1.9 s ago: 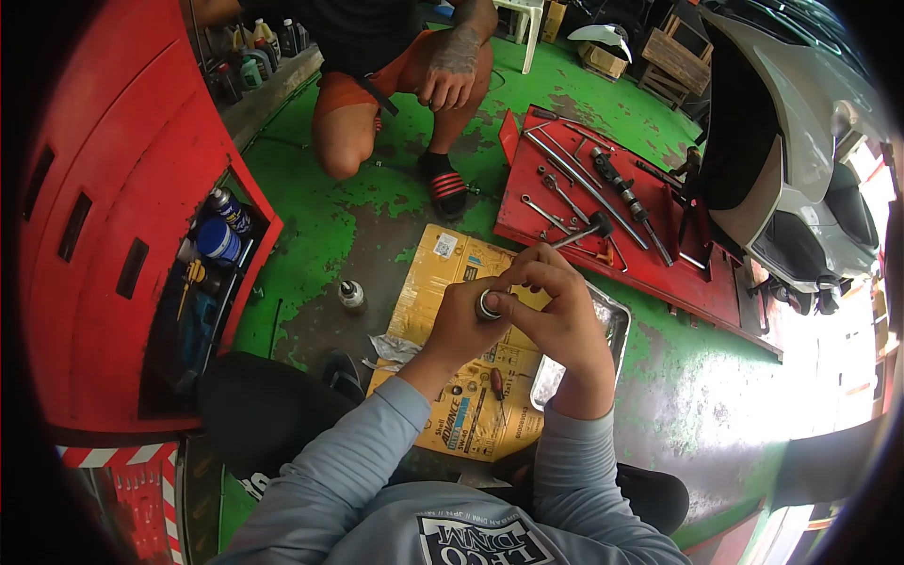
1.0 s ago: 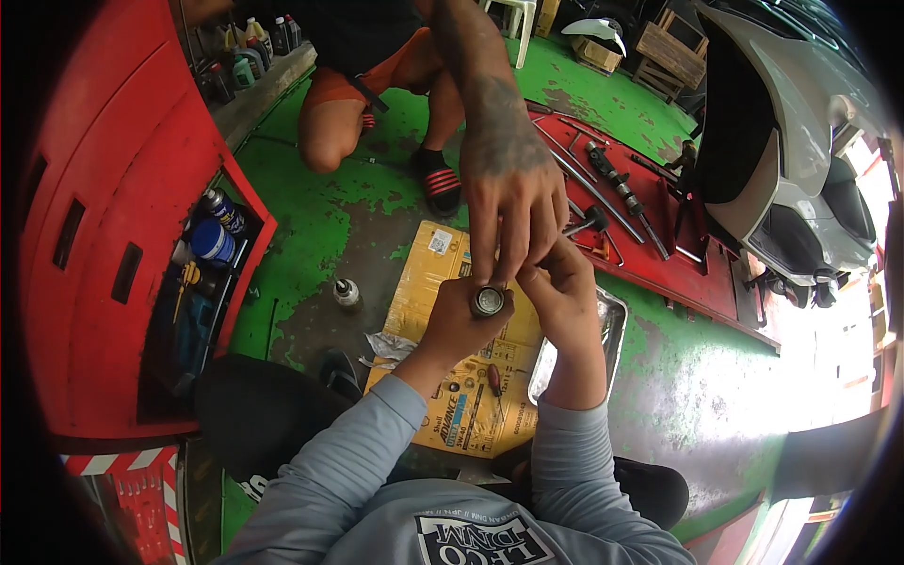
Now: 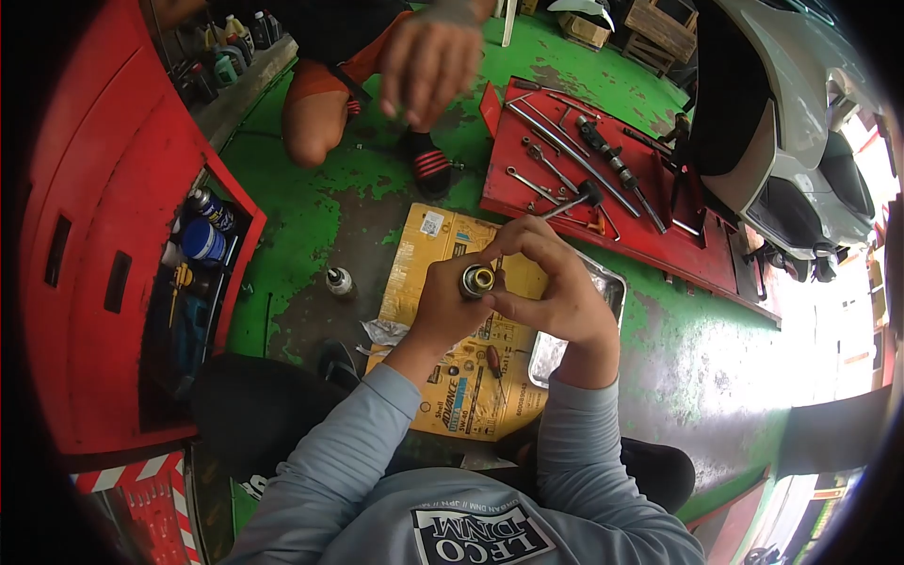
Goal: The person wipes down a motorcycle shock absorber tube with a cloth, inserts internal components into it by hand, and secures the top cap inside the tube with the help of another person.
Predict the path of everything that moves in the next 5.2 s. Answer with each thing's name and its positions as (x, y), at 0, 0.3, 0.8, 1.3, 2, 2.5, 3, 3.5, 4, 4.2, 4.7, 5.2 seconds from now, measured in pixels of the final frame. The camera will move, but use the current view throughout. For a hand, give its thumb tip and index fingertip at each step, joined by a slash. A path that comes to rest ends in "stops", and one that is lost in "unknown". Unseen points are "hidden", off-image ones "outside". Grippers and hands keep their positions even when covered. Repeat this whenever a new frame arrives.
small metal washer: hidden hidden hidden hidden hidden hidden (474, 357) (533, 233) (481, 279) (480, 278) (481, 279) hidden
left hand: (501, 287)/(500, 273) (499, 287)/(499, 273) (500, 289)/(499, 276) (501, 288)/(498, 274) (501, 277)/(487, 286) (500, 273)/(483, 290) (502, 275)/(484, 289) (504, 278)/(486, 291) (493, 295)/(502, 279) (490, 296)/(501, 280) (495, 295)/(500, 286) (500, 278)/(481, 295)
right hand: (493, 302)/(496, 258) (485, 302)/(486, 267) (484, 301)/(487, 265) (487, 298)/(487, 265) (513, 250)/(508, 253) (465, 371)/(471, 362) (468, 369)/(475, 365) (532, 244)/(538, 227) (507, 294)/(495, 261) (502, 292)/(493, 258) (500, 294)/(492, 254) (552, 195)/(556, 188)

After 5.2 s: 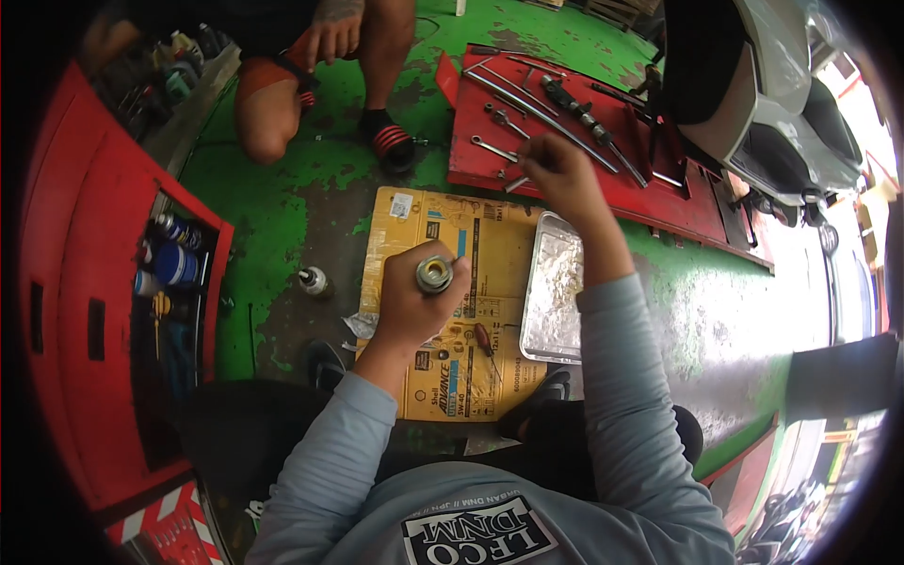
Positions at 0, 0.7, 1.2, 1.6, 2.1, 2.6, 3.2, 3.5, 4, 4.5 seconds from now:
metal shock absorber tube: (434, 275) (425, 275) (433, 270) (447, 264) stops
short metal coil spring: hidden (465, 261) (456, 245) (485, 220) (444, 247) (443, 248) (444, 248) (466, 247) (451, 245) (452, 245)
left hand: (466, 262)/(448, 283) (465, 255)/(448, 271) (470, 251)/(454, 269) (478, 256)/(464, 265) (476, 264)/(467, 258) (477, 264)/(468, 253) (477, 263)/(465, 257) (475, 262)/(464, 257) (472, 256)/(463, 265) (473, 252)/(462, 265)
right hand: (516, 161)/(520, 153) (462, 263)/(468, 254) (456, 245)/(458, 241) (502, 234)/(498, 198) (473, 255)/(460, 224) (463, 266)/(456, 228) (464, 267)/(458, 223) (468, 261)/(480, 206) (446, 355)/(458, 345) (436, 336)/(443, 327)

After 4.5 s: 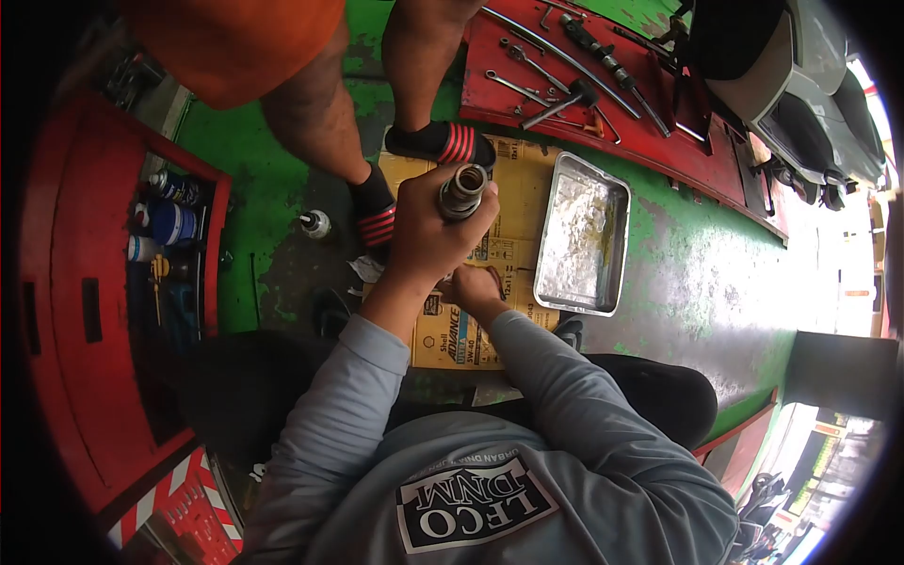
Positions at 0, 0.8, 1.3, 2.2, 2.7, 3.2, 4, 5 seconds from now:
round dark top cap: (446, 287) (501, 236) (502, 164) (507, 172) (489, 164) (486, 174) (480, 177) (478, 183)
right hand: (446, 280)/(453, 270) (492, 231)/(502, 223) (526, 192)/(513, 133) (497, 201)/(477, 115) (473, 299)/(479, 298) (441, 316)/(426, 306) (466, 260)/(465, 270) (500, 213)/(458, 154)

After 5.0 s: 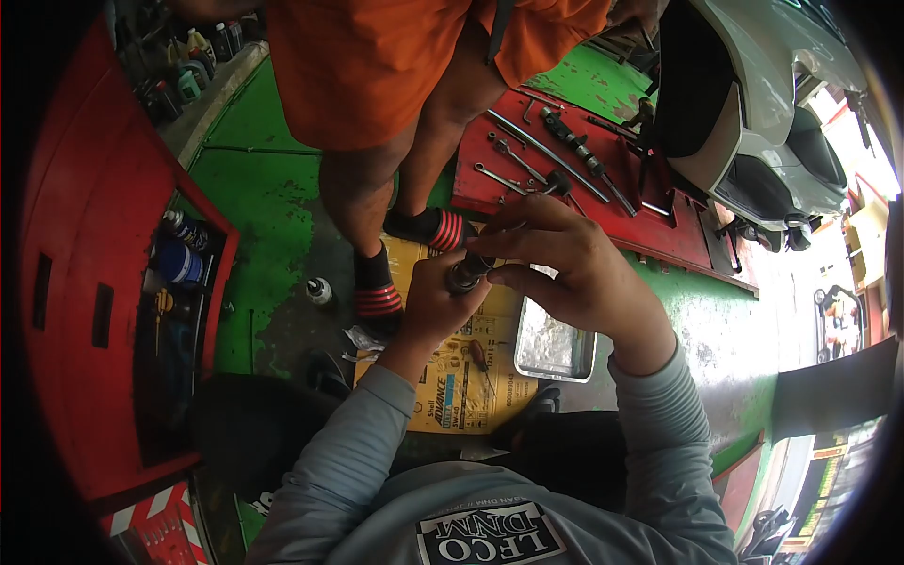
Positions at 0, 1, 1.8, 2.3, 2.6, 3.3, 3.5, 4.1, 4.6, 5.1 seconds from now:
round dark top cap: (479, 261) (483, 258) (480, 255) (479, 254) (484, 260) (479, 256) (479, 257) (477, 267) (471, 271) (464, 275)
left hand: (489, 278)/(483, 274) (490, 277)/(485, 273) (495, 278)/(487, 255) (498, 277)/(490, 248) (489, 292)/(486, 263) (491, 284)/(482, 281) (495, 285)/(482, 275) (492, 299)/(486, 265) (494, 296)/(485, 271) (490, 298)/(474, 286)
right hand: (502, 278)/(481, 240) (494, 285)/(481, 224) (480, 281)/(479, 235) (483, 276)/(480, 237) (486, 277)/(488, 242) (488, 276)/(486, 242) (486, 275)/(487, 245) (481, 286)/(483, 261) (477, 290)/(473, 259) (471, 295)/(466, 260)

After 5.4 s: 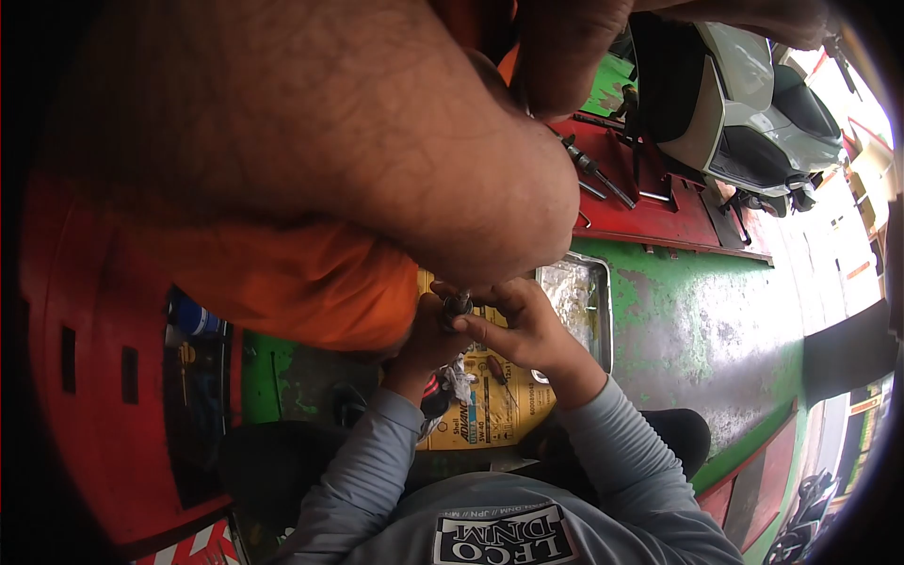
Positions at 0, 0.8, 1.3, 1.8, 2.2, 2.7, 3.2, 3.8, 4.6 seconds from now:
left hand: (489, 320)/(469, 312) (481, 322)/(468, 286) (468, 314)/(467, 287) (451, 310)/(461, 282) (474, 314)/(470, 287) (463, 308)/(448, 286) (458, 307)/(444, 286) stops

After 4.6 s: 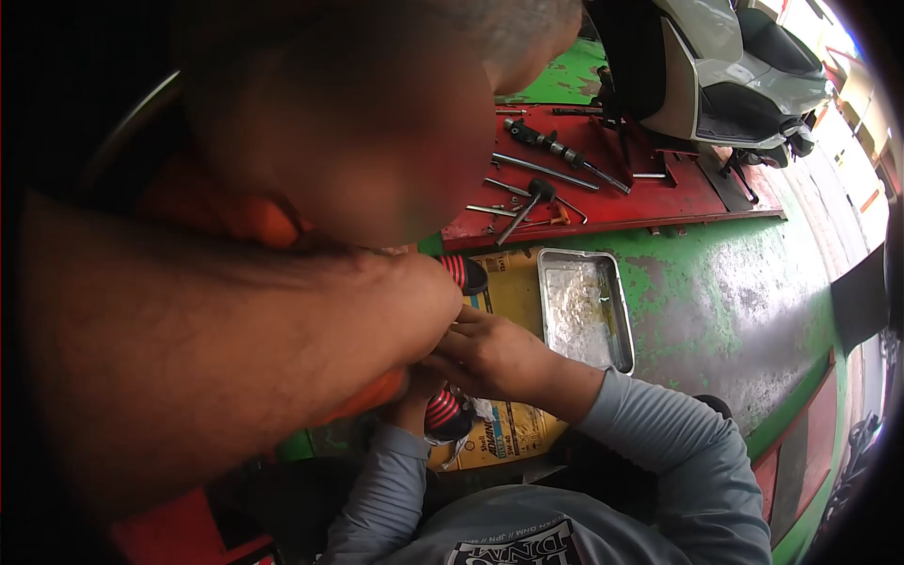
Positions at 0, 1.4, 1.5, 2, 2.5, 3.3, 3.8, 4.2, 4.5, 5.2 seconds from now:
left hand: (447, 339)/(434, 323) (453, 333)/(440, 311) (455, 331)/(441, 311) (459, 329)/(447, 315) (456, 333)/(444, 323) (457, 334)/(442, 320) (461, 332)/(445, 315) (458, 335)/(446, 300) (461, 336)/(454, 316) (465, 332)/(449, 311)
right hand: (433, 367)/(424, 331) (449, 353)/(444, 322) (449, 351)/(444, 320) (454, 349)/(447, 315) (453, 354)/(448, 320) (449, 356)/(443, 323) (451, 353)/(443, 331) (446, 356)/(439, 328) stops

